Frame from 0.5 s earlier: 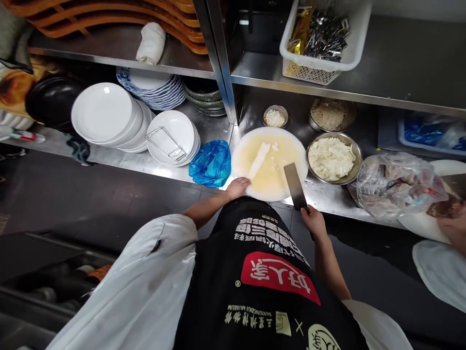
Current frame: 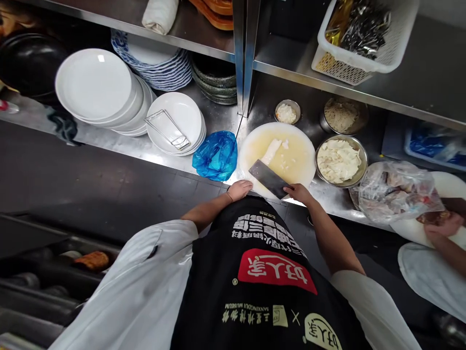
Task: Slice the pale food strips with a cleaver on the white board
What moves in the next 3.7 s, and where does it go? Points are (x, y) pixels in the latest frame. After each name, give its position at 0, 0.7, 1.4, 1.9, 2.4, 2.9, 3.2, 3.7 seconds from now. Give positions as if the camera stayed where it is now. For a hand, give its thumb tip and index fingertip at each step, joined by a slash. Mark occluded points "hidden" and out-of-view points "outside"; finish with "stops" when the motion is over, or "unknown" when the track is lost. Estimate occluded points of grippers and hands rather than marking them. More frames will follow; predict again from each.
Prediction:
steel cleaver: (270, 180) (288, 159) (288, 159) (293, 162) (283, 167) (301, 162) (292, 173) (291, 155)
pale food strip: (268, 156) (266, 162) (263, 166) (264, 165) (265, 132) (279, 144) (273, 154) (271, 158)
left hand: (247, 190)/(254, 189) (253, 179)/(255, 179) (246, 185)/(245, 187) (246, 180)/(249, 183) (275, 118)/(275, 116) (267, 150)/(275, 149) (258, 178)/(263, 177) (255, 185)/(262, 181)
right hand: (284, 188)/(290, 195) (298, 174)/(301, 182) (299, 171)/(300, 176) (303, 178)/(303, 184) (290, 182)/(290, 187) (303, 181)/(301, 184) (294, 193)/(292, 192) (296, 174)/(294, 174)

